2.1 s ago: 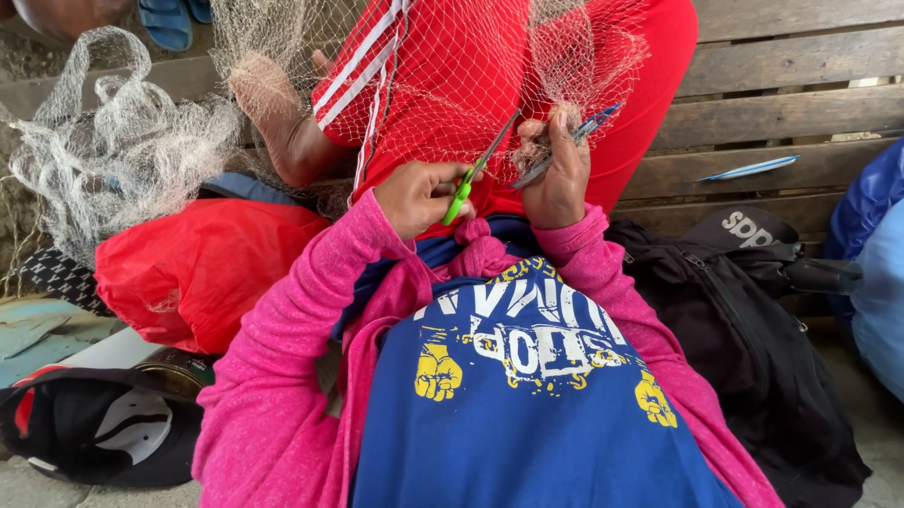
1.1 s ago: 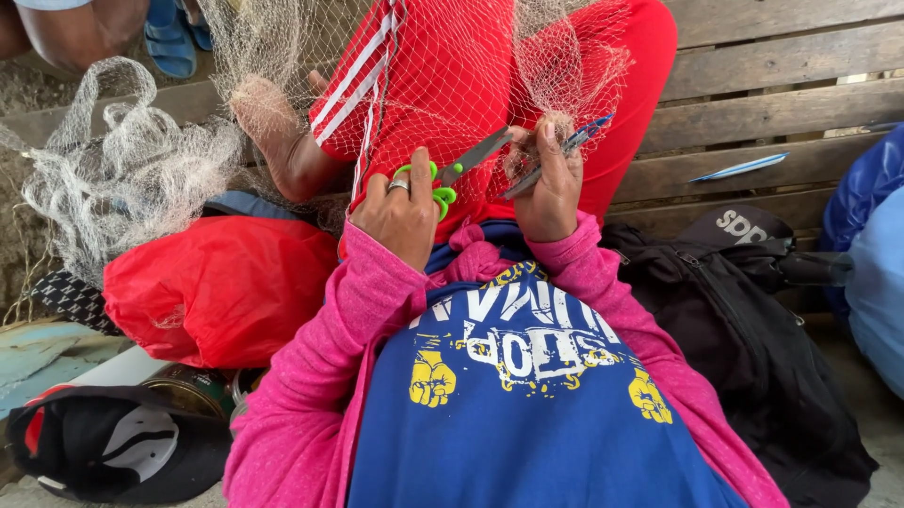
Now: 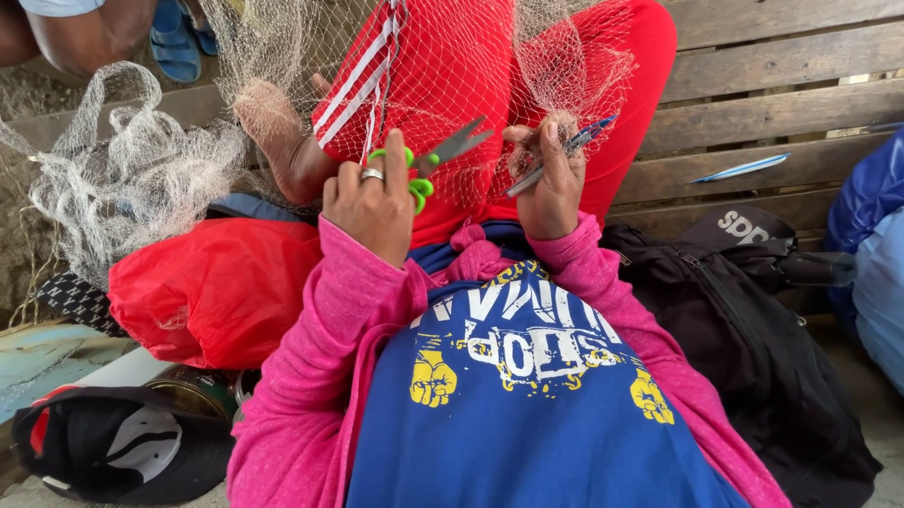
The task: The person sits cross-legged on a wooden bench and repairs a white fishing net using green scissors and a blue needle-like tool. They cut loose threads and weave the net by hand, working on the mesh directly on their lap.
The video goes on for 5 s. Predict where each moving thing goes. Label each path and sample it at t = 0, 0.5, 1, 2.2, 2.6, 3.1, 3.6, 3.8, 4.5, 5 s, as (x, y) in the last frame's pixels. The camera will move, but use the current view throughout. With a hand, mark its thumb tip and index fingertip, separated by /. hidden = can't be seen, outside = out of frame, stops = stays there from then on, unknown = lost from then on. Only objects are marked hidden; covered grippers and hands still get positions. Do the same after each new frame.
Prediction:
green-handled scissors: (432, 161) (453, 170) (375, 147) (404, 183) (439, 267) (409, 247) stops
blue netting needle with twine: (564, 155) (559, 155) (547, 156) (538, 152) (564, 126) (567, 126) (574, 132) (567, 144) (409, 170) (453, 163)
white fishing net: (445, 87) (445, 86) (442, 90) (434, 83) (434, 68) (435, 67) (436, 67) (444, 65) (442, 73) (432, 77)
left hand: (394, 178)/(392, 133) (411, 181)/(420, 147) (346, 175)/(335, 124) (373, 168)/(376, 135) (412, 226)/(420, 228) (456, 216)/(453, 217) (572, 146)/(573, 110) (529, 182)/(523, 169) (375, 193)/(400, 178) (439, 158)/(448, 150)
right hand: (552, 127)/(544, 133) (549, 127)/(541, 129) (536, 130)/(529, 135) (524, 127)/(516, 133) (555, 95)/(548, 102) (551, 99)/(537, 111) (547, 134)/(546, 125) (555, 112)/(549, 111) (539, 110)/(535, 108) (501, 128)/(501, 120)

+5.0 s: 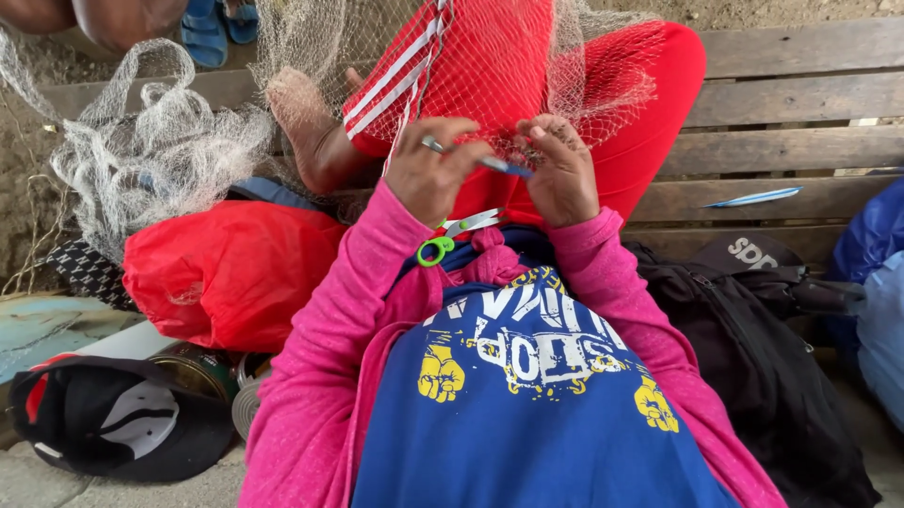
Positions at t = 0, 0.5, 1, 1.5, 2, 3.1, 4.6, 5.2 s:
blue netting needle with twine: (489, 161) (504, 206) (459, 182) (464, 131) (477, 132) (527, 135) (512, 87) (624, 92)
left hand: (476, 155)/(485, 148) (493, 205)/(503, 195) (441, 179)/(461, 168) (443, 138)/(462, 125) (456, 142)/(473, 127) (523, 141)/(538, 121) (508, 109)/(512, 90) (517, 139)/(527, 157)
right hand: (534, 133)/(535, 125) (556, 111)/(528, 115) (542, 117)/(534, 116) (545, 120)/(537, 123) (542, 124)/(537, 125) (528, 134)/(535, 127) (591, 174)/(608, 158) (672, 71)/(649, 61)

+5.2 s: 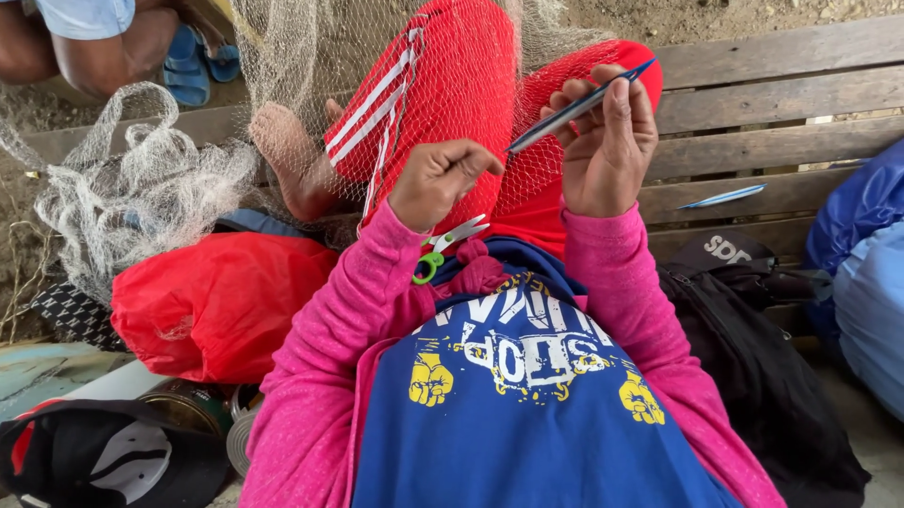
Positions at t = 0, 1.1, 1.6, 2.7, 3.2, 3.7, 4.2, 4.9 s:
blue netting needle with twine: (579, 107) (468, 198) (390, 132) (186, 143) (228, 132) (218, 143) (227, 120) (239, 96)
white fishing net: (438, 99) (438, 99) (438, 99) (401, 105) (413, 96) (419, 102) (410, 100) (424, 96)
left hand: (487, 156)/(498, 172) (467, 205)/(467, 157) (380, 142)/(389, 115) (198, 139)/(196, 143) (256, 132)/(251, 133) (240, 132)/(242, 138) (244, 131)/(235, 120) (255, 111)/(254, 109)
right hand: (619, 86)/(598, 79) (477, 207)/(462, 206) (593, 143)/(543, 162) (547, 142)/(544, 147) (572, 122)/(572, 128) (588, 125)/(586, 132) (569, 130)/(574, 137) (584, 136)/(587, 142)

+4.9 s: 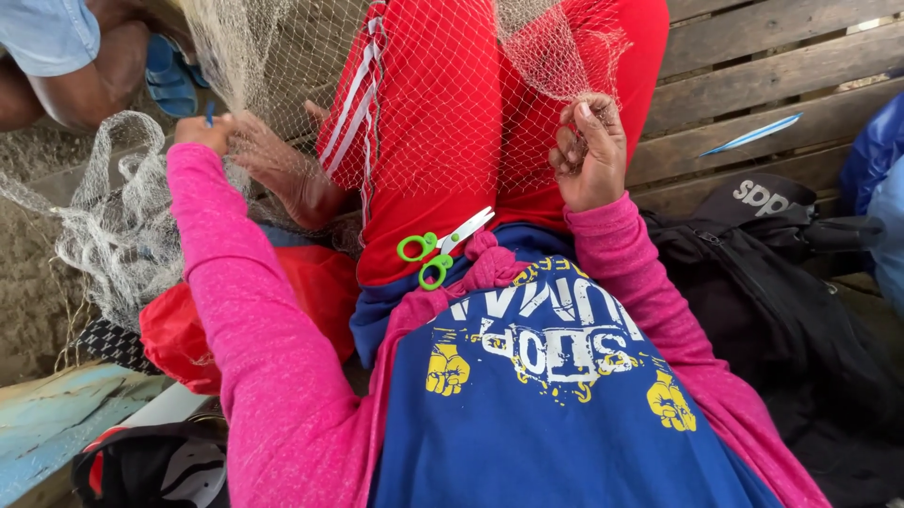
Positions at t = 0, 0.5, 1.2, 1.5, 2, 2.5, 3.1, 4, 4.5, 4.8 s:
blue netting needle with twine: (209, 114) (214, 132) (220, 152) (226, 171) (223, 172) (205, 120) (214, 141) (163, 149) (438, 196) (444, 199)
white fishing net: (395, 87) (429, 76) (392, 89) (392, 86) (387, 86) (396, 85) (401, 90) (382, 95) (375, 102) (368, 93)
left hand: (229, 126)/(228, 124) (277, 140)/(275, 133) (231, 144)/(232, 141) (250, 159)/(249, 155) (248, 170)/(245, 159) (236, 130)/(233, 136) (240, 170)/(239, 144) (194, 155)/(193, 151) (451, 168)/(464, 174) (479, 175)/(478, 186)
right hand: (579, 107)/(583, 113) (589, 103)/(591, 107) (584, 101)/(587, 107) (578, 102)/(580, 109) (571, 87)/(571, 91) (573, 81)/(577, 90) (577, 84)/(583, 97) (576, 66)/(583, 73) (599, 19)/(567, 22) (526, 147)/(486, 175)

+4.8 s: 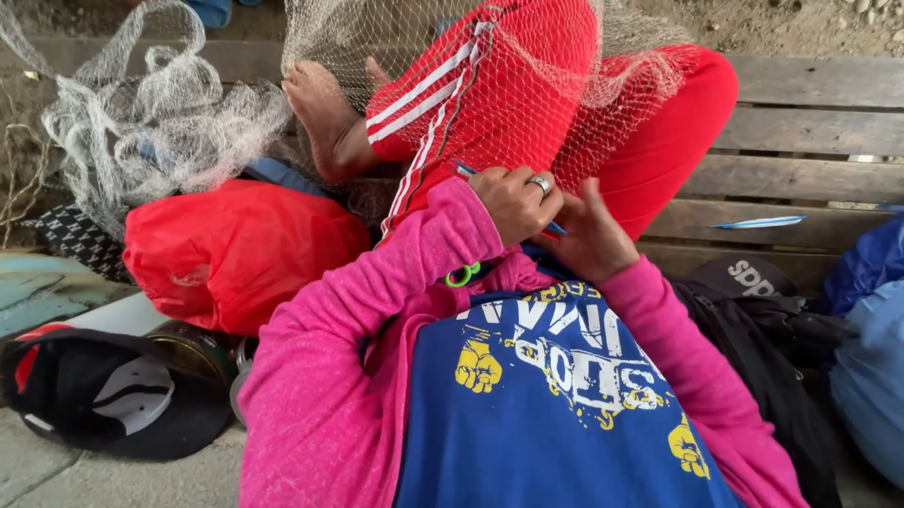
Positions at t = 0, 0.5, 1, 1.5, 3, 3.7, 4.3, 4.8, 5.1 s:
blue netting needle with twine: (508, 199) (509, 227) (471, 217) (473, 219) (567, 176) (440, 51) (223, 69) (249, 98) (257, 111)
white fishing net: (473, 78) (479, 102) (464, 101) (470, 103) (630, 111) (580, 113) (467, 89) (464, 99) (472, 101)
left hand: (551, 187)/(544, 196) (553, 215)/(551, 217) (548, 240)/(541, 241) (552, 249)/(550, 248) (597, 180)/(582, 153) (481, 58)/(456, 48) (256, 78)/(248, 72) (277, 92)/(277, 89) (286, 109)/(279, 99)
right hand: (594, 174)/(546, 188) (584, 150)/(566, 150) (553, 147)/(547, 146) (543, 160)/(545, 155) (677, 179)/(673, 176) (684, 169)/(680, 170) (606, 159)/(601, 167) stops

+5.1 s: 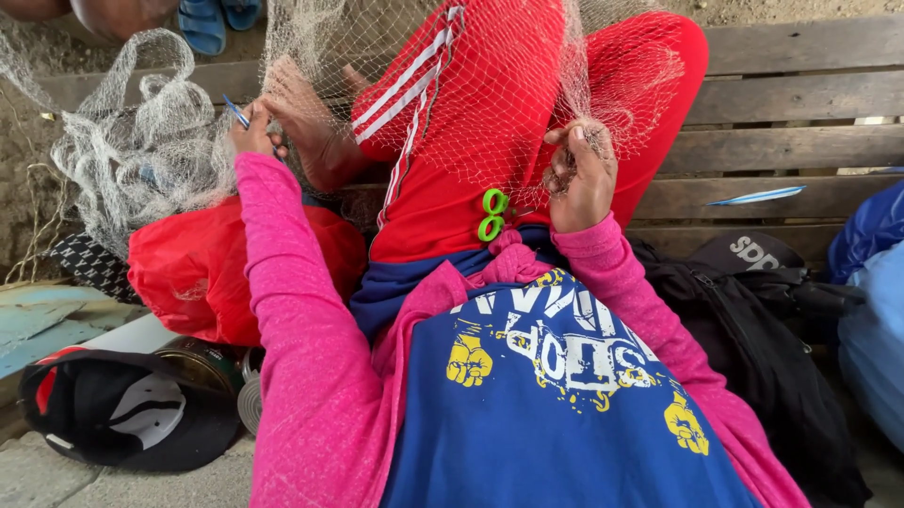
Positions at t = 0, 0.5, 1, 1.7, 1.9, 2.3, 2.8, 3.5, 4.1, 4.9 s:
blue netting needle with twine: (240, 117) (268, 61) (482, 127) (480, 129) (490, 142) (518, 153) (604, 239) (719, 295) (783, 363) (817, 412)
white fishing net: (445, 87) (458, 86) (470, 79) (469, 72) (472, 71) (463, 71) (454, 85) (457, 77) (451, 87) (437, 92)
left hand: (268, 113)/(262, 103) (277, 66)/(266, 46) (468, 132)/(489, 122) (467, 137)/(492, 121) (479, 147)/(499, 134) (514, 158)/(526, 140) (616, 246)/(622, 237) (685, 270)/(709, 279) (766, 358)/(776, 347) (783, 408)/(819, 396)
right hand: (574, 131)/(570, 138) (567, 128)/(562, 135) (555, 131)/(553, 133) (553, 128)/(544, 130) (553, 124)/(548, 130) (510, 162)/(512, 147) (513, 148)/(509, 134) (539, 112)/(536, 116) (520, 137)/(522, 129) (506, 142)/(512, 112)

